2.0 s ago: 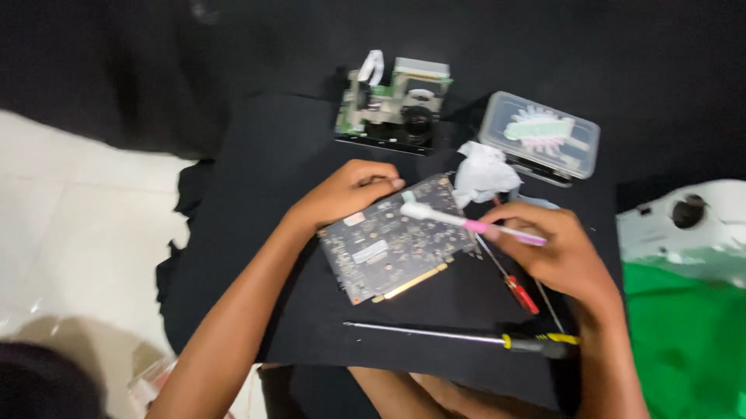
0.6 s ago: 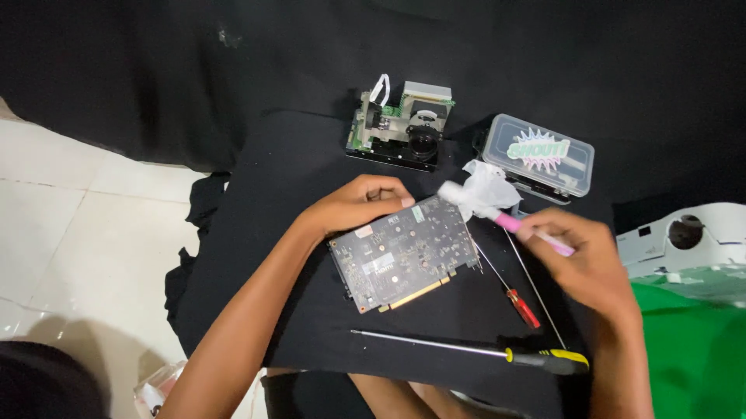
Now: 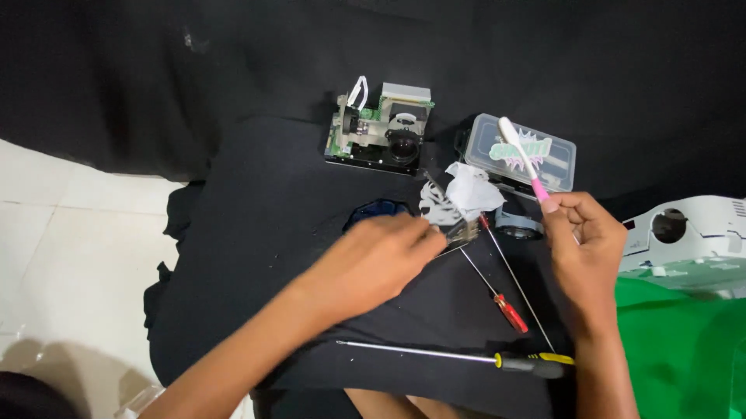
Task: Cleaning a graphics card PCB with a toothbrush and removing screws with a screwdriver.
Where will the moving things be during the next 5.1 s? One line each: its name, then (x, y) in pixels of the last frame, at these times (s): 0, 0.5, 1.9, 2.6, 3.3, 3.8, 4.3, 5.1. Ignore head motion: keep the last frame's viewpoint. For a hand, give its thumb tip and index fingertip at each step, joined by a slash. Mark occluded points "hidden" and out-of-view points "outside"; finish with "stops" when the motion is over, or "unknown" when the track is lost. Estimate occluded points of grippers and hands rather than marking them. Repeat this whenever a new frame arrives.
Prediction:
graphics card with blue fan: (429, 219) (393, 243) (384, 243) stops
pink and white toothbrush: (539, 187) (513, 212) (461, 245) (445, 255) (448, 270) (451, 269) (456, 261) (464, 241)
left hand: (408, 255)/(425, 252) (392, 192)/(370, 207) (391, 218)/(366, 219) (390, 214)/(367, 222) (390, 213)/(367, 219) (389, 213)/(367, 219) (384, 215)/(371, 219) (382, 212)/(371, 214)
right hand: (548, 201)/(540, 211) (531, 232)/(522, 217) (476, 254)/(468, 252) (462, 263)/(448, 257) (467, 274)/(454, 276) (467, 273)/(457, 273) (476, 269)/(457, 263) (482, 250)/(467, 233)

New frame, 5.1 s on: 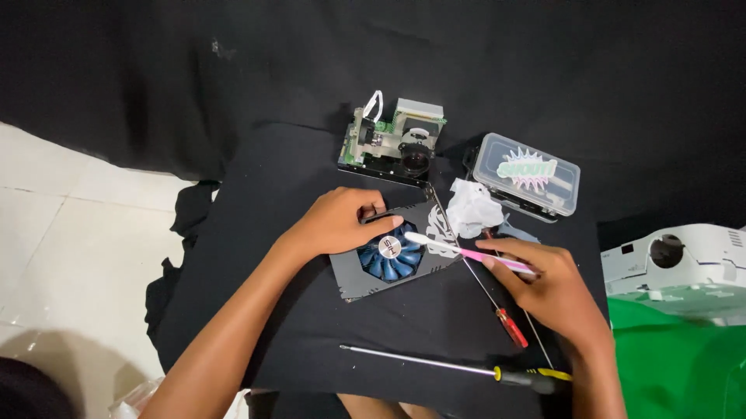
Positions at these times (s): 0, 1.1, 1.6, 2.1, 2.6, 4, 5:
pink and white toothbrush: (470, 254) (495, 266) (506, 258) (504, 264) (507, 272) (489, 266) (462, 259)
left hand: (391, 221)/(380, 223) (398, 220)/(375, 228) (397, 220)/(374, 228) (397, 221)/(376, 228) (396, 221)/(374, 228) (399, 221)/(399, 215) (383, 231)/(405, 217)
right hand: (488, 263)/(474, 246) (516, 277)/(506, 277) (523, 268)/(512, 262) (528, 281)/(517, 279) (539, 281)/(532, 297) (514, 279)/(493, 264) (486, 273)/(469, 264)

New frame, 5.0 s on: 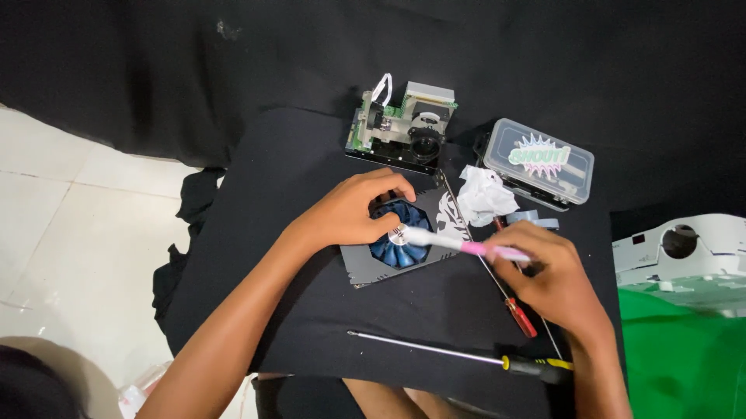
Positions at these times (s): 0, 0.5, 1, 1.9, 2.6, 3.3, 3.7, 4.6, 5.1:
pink and white toothbrush: (471, 247) (467, 255) (470, 254) (472, 254) (476, 248) (472, 250) (470, 252) (481, 256) (546, 210)
left hand: (392, 217)/(414, 204) (392, 220)/(413, 204) (394, 219)/(414, 203) (399, 217)/(412, 200) (401, 216)/(414, 201) (402, 216)/(413, 201) (404, 208)/(412, 204) (409, 205)/(407, 200) (421, 275)/(424, 187)
right hand: (495, 261)/(479, 252) (494, 265)/(479, 260) (495, 264)/(483, 261) (497, 268)/(479, 258) (500, 262)/(484, 252) (493, 262)/(478, 251) (492, 263)/(476, 253) (495, 262)/(492, 259) (565, 219)/(560, 217)

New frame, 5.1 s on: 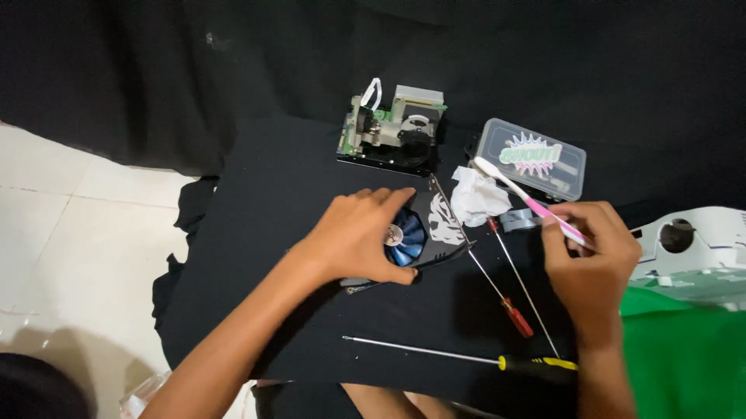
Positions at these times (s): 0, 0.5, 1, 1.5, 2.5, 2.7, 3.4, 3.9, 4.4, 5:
graphics card with blue fan: (403, 239) (394, 225) (400, 252) (400, 281) (393, 284) stops
pink and white toothbrush: (536, 207) (521, 212) (500, 235) (477, 263) (485, 265) stops
long screwdriver with yellow and black handle: (480, 360) (480, 360) (480, 360) (480, 360) (480, 363) (515, 380) (569, 319) (571, 315) (484, 295) (434, 301)
left hand: (413, 277)/(413, 189) (376, 182)/(400, 206) (390, 208)/(400, 226) (410, 231)/(410, 243) (401, 260)/(410, 256) (399, 261)/(405, 259) (395, 260)/(404, 251) (397, 259)/(405, 250) (396, 258)/(403, 250) (398, 254)/(420, 239)
right hand: (554, 215)/(549, 213) (539, 225)/(538, 218) (525, 242)/(519, 237) (463, 269)/(467, 229) (545, 397)/(540, 378) outside/(596, 389) outside/(702, 304) (745, 326)/(695, 297) (552, 271)/(551, 241) (549, 300)/(561, 276)

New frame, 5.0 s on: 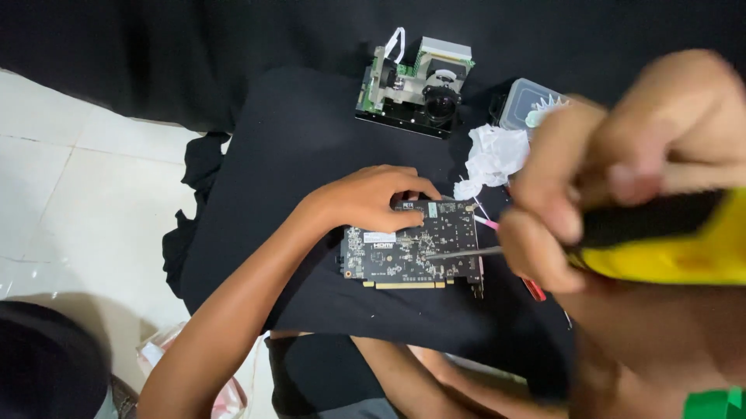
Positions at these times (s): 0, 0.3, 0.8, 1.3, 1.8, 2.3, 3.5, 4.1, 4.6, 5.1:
long screwdriver with yellow and black handle: (501, 249) (495, 205) (561, 192) (605, 260) (573, 267) (578, 257) stops
small screwdriver with red handle: (528, 284) (528, 284) (528, 284) (528, 284) (528, 284) (548, 287) (558, 337) (617, 247) (531, 205) (517, 207)
left hand: (419, 215)/(441, 202) (418, 214)/(442, 204) (418, 213)/(443, 200) (421, 211)/(437, 196) (421, 212)/(436, 196) (421, 216)/(440, 198) (421, 215)/(440, 200) (450, 260)/(484, 236) (435, 257)/(444, 253) (433, 260)/(439, 257)
right hand: (658, 243)/(663, 221) (670, 163)/(601, 173) (683, 22)/(637, 37) (609, 162)/(605, 154) (569, 204)/(588, 186) (545, 304)/(554, 299) (568, 357)/(579, 346) (673, 234)/(657, 229) (553, 191)/(543, 181) (517, 200)/(505, 196)

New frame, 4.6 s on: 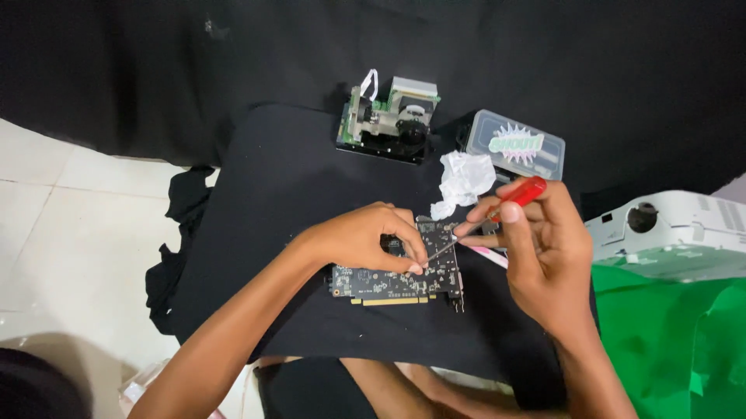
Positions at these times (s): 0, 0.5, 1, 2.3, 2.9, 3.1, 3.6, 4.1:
graphics card with blue fan: (394, 270) (398, 270) (398, 275) (407, 281) (407, 281) (407, 281) (400, 265) (395, 209)
small screwdriver with red handle: (484, 219) (467, 222) (454, 247) (442, 225) (450, 234) (438, 220) (423, 227) (432, 167)
left hand: (417, 273)/(424, 269) (415, 275)/(420, 273) (412, 279)/(416, 275) (479, 212)/(442, 212) (497, 222)/(459, 222) (482, 207)/(418, 219) (391, 309)/(401, 205) (386, 257)/(397, 167)
right hand: (508, 207)/(500, 199) (478, 216)/(469, 213) (462, 245)/(451, 232) (427, 257)/(441, 246) (421, 265)/(424, 241) (426, 252)/(420, 249) (420, 244)/(412, 241) (418, 187)/(414, 183)

